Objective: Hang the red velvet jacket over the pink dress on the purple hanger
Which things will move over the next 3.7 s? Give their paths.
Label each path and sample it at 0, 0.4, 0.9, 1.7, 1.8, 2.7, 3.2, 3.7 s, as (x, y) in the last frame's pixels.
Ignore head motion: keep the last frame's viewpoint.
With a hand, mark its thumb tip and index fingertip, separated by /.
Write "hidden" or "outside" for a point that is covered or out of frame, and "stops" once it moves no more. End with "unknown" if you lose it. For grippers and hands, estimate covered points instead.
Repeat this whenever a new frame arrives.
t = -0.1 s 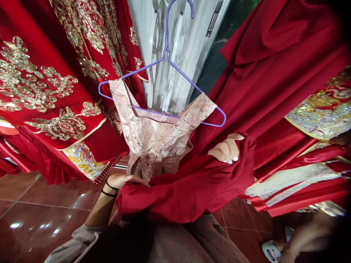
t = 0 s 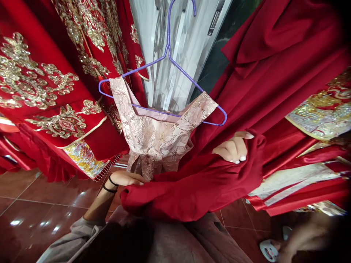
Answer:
red velvet jacket: (193, 186) (200, 185) (160, 171) (140, 166) (130, 165) (120, 170) (103, 174) (82, 173)
left hand: (145, 187)/(146, 196) (149, 194)/(145, 187) (125, 140)/(119, 149) (123, 161)/(121, 163) (103, 153)/(100, 158) (106, 157)/(105, 156) (71, 152)/(69, 152) (37, 149)/(28, 149)

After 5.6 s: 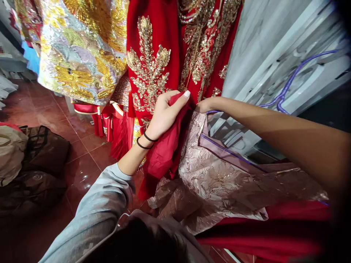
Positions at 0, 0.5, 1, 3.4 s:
red velvet jacket: (165, 146) (179, 131) (192, 129) (182, 141)
purple hanger: (281, 101) (281, 101) (294, 81) (289, 102)
left hand: (193, 89)/(180, 107) (185, 106)/(179, 113) (214, 157)/(197, 156) (169, 141)/(159, 139)

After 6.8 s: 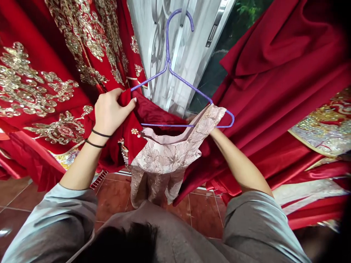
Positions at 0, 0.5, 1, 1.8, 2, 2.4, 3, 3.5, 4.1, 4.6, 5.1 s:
red velvet jacket: (127, 133) (137, 124) (135, 124) (132, 125) (134, 127) (157, 118) (153, 118) (156, 117) (156, 131) (156, 133) (167, 132)
pink brocade dress: (165, 155) (165, 155) (171, 157) (147, 201) stops
left hand: (135, 100)/(125, 105) (150, 103)/(140, 86) (198, 122)/(193, 120) unknown

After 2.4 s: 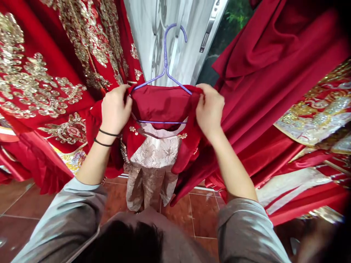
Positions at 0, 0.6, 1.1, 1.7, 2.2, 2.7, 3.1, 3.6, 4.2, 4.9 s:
red velvet jacket: (158, 117) (155, 117) (157, 117) (157, 130) (157, 131) (167, 130) (167, 130) (158, 127) (161, 123) (161, 127)
left hand: (128, 96)/(132, 90) (147, 113)/(136, 98) (142, 120)/(138, 128) (122, 89)/(120, 95) (127, 99)/(124, 88) (158, 103)/(152, 101) (170, 118)/(164, 111) (167, 121)/(166, 125) (168, 118)/(169, 120) (129, 104)/(126, 94)
right hand: (202, 97)/(193, 86) (177, 123)/(173, 107) (174, 127)/(169, 123) (198, 92)/(192, 96) (209, 98)/(213, 92) (147, 137)/(146, 122) (218, 143)/(217, 140) (201, 150)/(204, 143) (189, 120)/(184, 117) (178, 110)/(182, 90)

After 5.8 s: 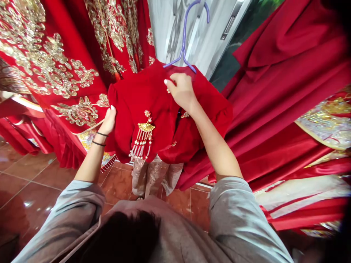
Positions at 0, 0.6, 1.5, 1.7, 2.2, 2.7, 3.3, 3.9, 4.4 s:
left hand: (112, 105)/(115, 112) (140, 131)/(126, 120) (183, 100)/(174, 103) (184, 96)/(180, 98) (170, 108)/(168, 102) (166, 106)/(169, 98) (171, 93)/(168, 95) (125, 106)/(113, 86) (110, 115)/(109, 116)
right hand: (164, 81)/(172, 88) (167, 118)/(168, 108) (139, 136)/(148, 121) (138, 134)/(147, 120) (177, 163)/(175, 166) (174, 161)/(180, 171) (158, 117)/(158, 126) (144, 128)/(145, 115) (215, 120)/(224, 111)

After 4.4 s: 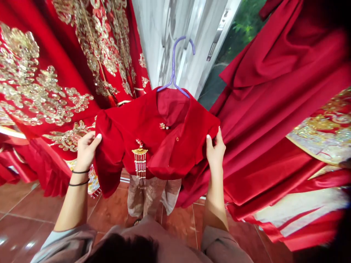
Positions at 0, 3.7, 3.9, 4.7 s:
pink brocade dress: (152, 195) (154, 161) (156, 160) (159, 164)
left hand: (102, 137)/(101, 138) (126, 146)/(123, 143) (128, 145)/(125, 143) (124, 106)/(123, 96)

